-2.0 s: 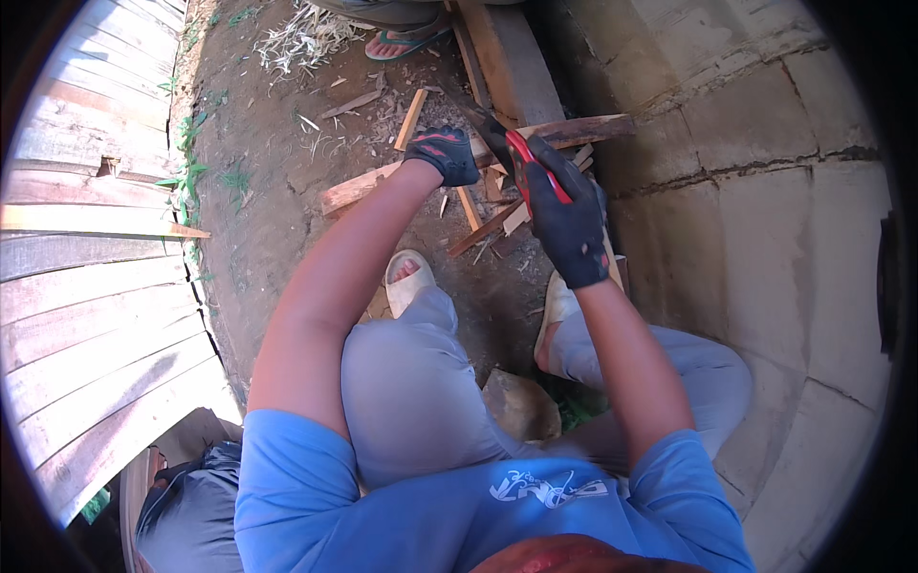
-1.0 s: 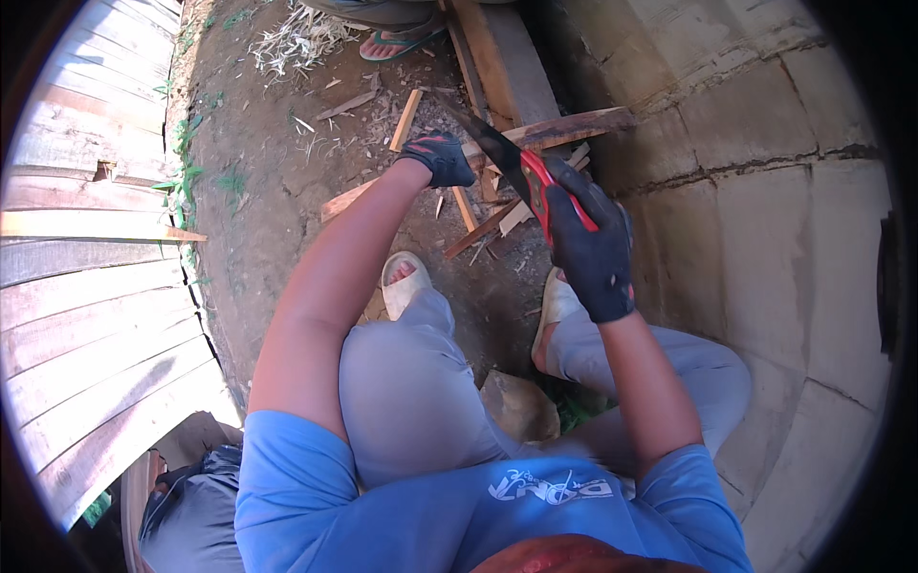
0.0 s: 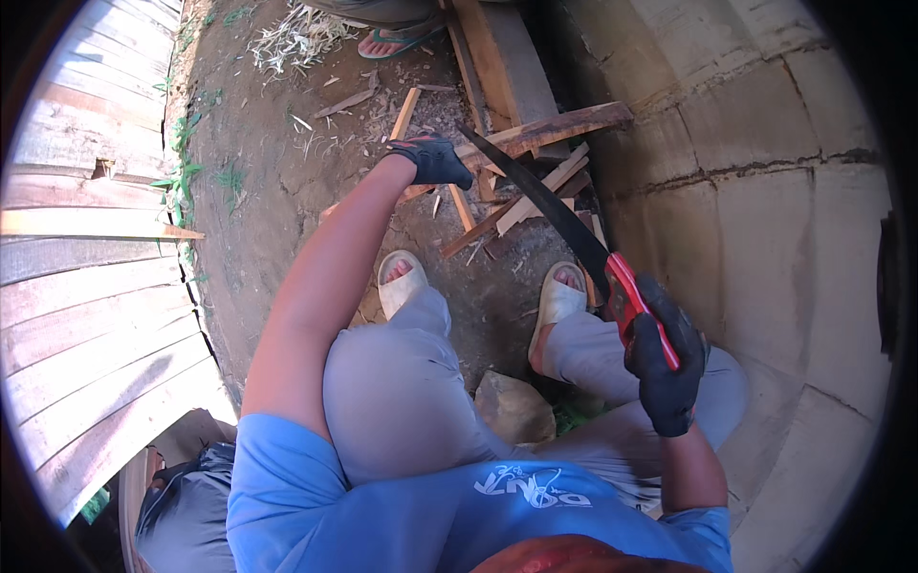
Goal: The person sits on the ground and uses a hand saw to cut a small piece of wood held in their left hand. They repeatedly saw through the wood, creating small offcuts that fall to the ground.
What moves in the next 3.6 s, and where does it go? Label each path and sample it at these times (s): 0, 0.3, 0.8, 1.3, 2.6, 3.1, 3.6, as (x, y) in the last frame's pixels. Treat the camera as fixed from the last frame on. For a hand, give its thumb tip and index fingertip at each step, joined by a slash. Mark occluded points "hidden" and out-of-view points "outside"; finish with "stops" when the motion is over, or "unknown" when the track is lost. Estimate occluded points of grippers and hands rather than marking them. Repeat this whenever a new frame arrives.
red-handled hand saw: (577, 238) (613, 232) (649, 247) (642, 258) (546, 150) (614, 257) (659, 236)
long wooden plank: (475, 153) (474, 147) (480, 136) (483, 134) (471, 147) stops
left hand: (464, 184)/(443, 174) (427, 180)/(421, 149) (418, 159)/(408, 141) (419, 160)/(408, 142) (436, 157)/(427, 152) (436, 157)/(426, 147) (439, 153)/(431, 144)
right hand: (645, 319)/(644, 284) (665, 296)/(663, 258) (664, 303)/(667, 263) (646, 312)/(653, 269) (581, 162)/(575, 140) (667, 323)/(666, 286) (735, 294)/(726, 260)

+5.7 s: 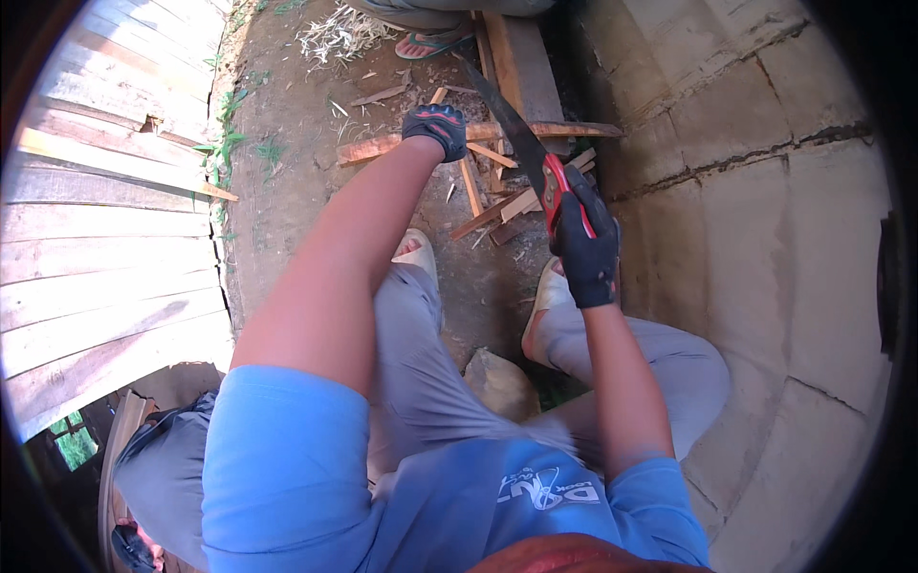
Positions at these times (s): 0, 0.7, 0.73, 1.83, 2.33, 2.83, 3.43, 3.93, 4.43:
red-handled hand saw: (531, 150) (581, 218) (579, 218) (551, 174) (534, 145) (530, 145) (516, 132) (512, 125) (591, 226)
right hand: (570, 199)/(572, 174) (648, 281)/(646, 250) (645, 282)/(644, 249) (574, 224)/(579, 198) (557, 179)/(560, 158) (566, 185)/(570, 163) (562, 165)/(565, 143) (549, 165)/(552, 145) (634, 300)/(640, 270)

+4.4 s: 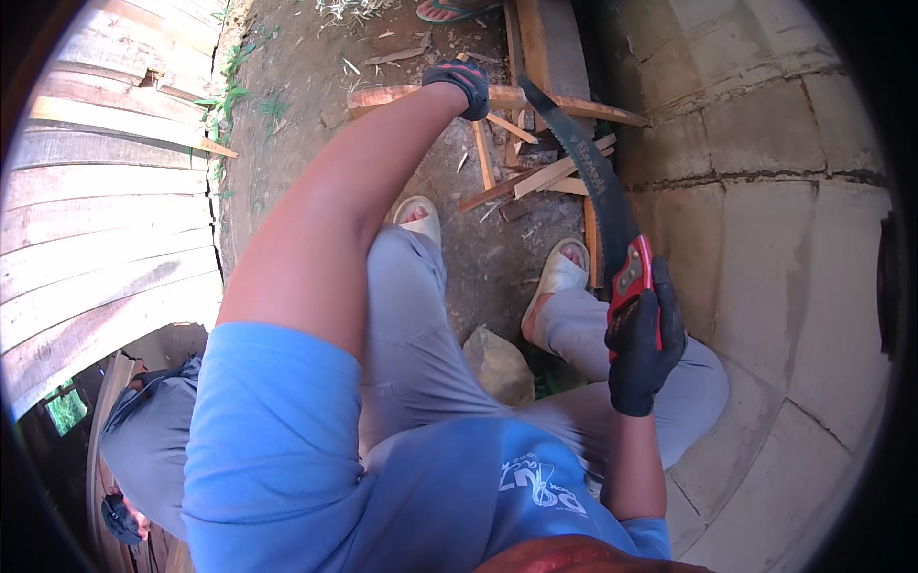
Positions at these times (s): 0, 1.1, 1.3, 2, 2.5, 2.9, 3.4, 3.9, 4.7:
red-handled hand saw: (614, 215) (582, 218) (597, 209) (585, 180) (617, 252) (627, 240) (598, 188) (556, 119) (550, 119)
right hand: (651, 297)/(658, 267) (646, 275)/(631, 258) (661, 268)/(644, 244) (639, 252)/(639, 223) (661, 334)/(668, 300) (664, 329)/(674, 293) (646, 258)/(647, 226) (596, 161)/(597, 139) (589, 170)/(594, 147)

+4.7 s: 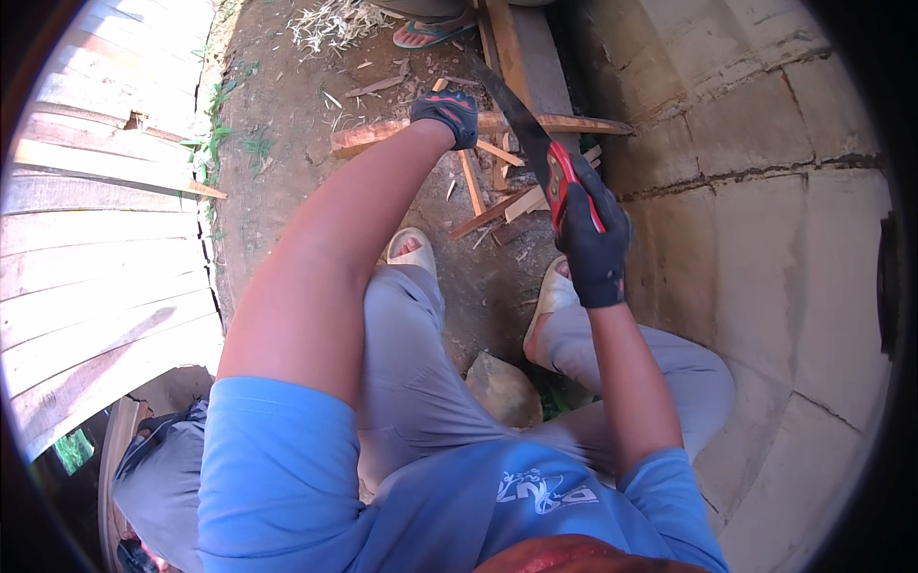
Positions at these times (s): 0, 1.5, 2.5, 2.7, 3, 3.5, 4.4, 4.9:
red-handled hand saw: (535, 143) (548, 178) (527, 130) (566, 205) (539, 139) (580, 227) (590, 212) (590, 225)
left hand: (464, 131)/(457, 118) (462, 134)/(450, 117) (463, 127)/(454, 112) (457, 131)/(449, 115) (459, 131)/(455, 116) (454, 130)/(450, 117) (463, 133)/(452, 127) (471, 150)/(455, 148)
right hand: (579, 192)/(581, 167) (603, 215)/(589, 202) (563, 176)/(564, 154) (606, 267)/(608, 237) (574, 188)/(578, 164) (618, 293)/(622, 261) (635, 286)/(641, 251) (631, 295)/(636, 262)

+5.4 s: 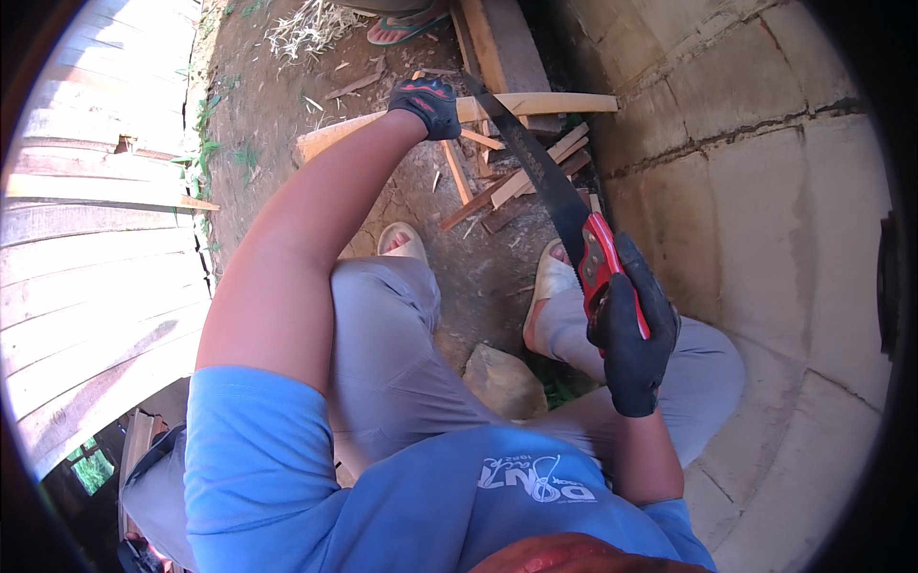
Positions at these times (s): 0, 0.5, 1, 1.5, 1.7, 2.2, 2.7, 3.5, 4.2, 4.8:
red-handled hand saw: (565, 205) (591, 187) (550, 156) (496, 93) (488, 84) (481, 84) (485, 91) (540, 204) (493, 103) (490, 104)
right hand: (620, 282)/(622, 245) (665, 247)/(660, 214) (618, 230)/(617, 186) (547, 105)/(544, 92) (537, 90)/(536, 77) (529, 95)/(529, 79) (529, 116)/(532, 96) (592, 275)/(592, 239) (546, 135)/(546, 117) (539, 134)/(538, 115)

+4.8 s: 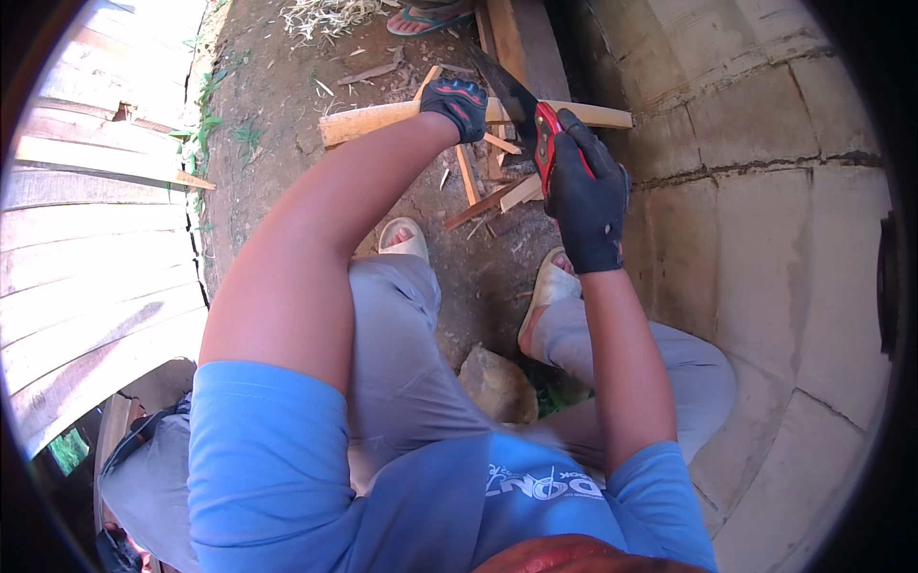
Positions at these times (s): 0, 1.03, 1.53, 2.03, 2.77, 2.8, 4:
red-handled hand saw: (522, 109) (581, 165) (543, 145) (614, 159) (713, 179) (712, 178) (683, 182)
long wooden plank: (478, 110) (477, 108) (478, 108) (482, 106) (490, 108) (497, 108) (486, 114)
left hand: (470, 120)/(469, 108) (466, 119)/(462, 108) (470, 117)/(464, 105) (471, 118)/(462, 99) (466, 136)/(477, 87) (470, 138)/(478, 86) (389, 157)/(368, 122)
right hand: (569, 145)/(568, 125) (645, 211)/(626, 188) (592, 198)/(591, 171) (676, 215)/(671, 181) (748, 219)/(730, 188) (745, 218)/(728, 188) (693, 215)/(693, 188)

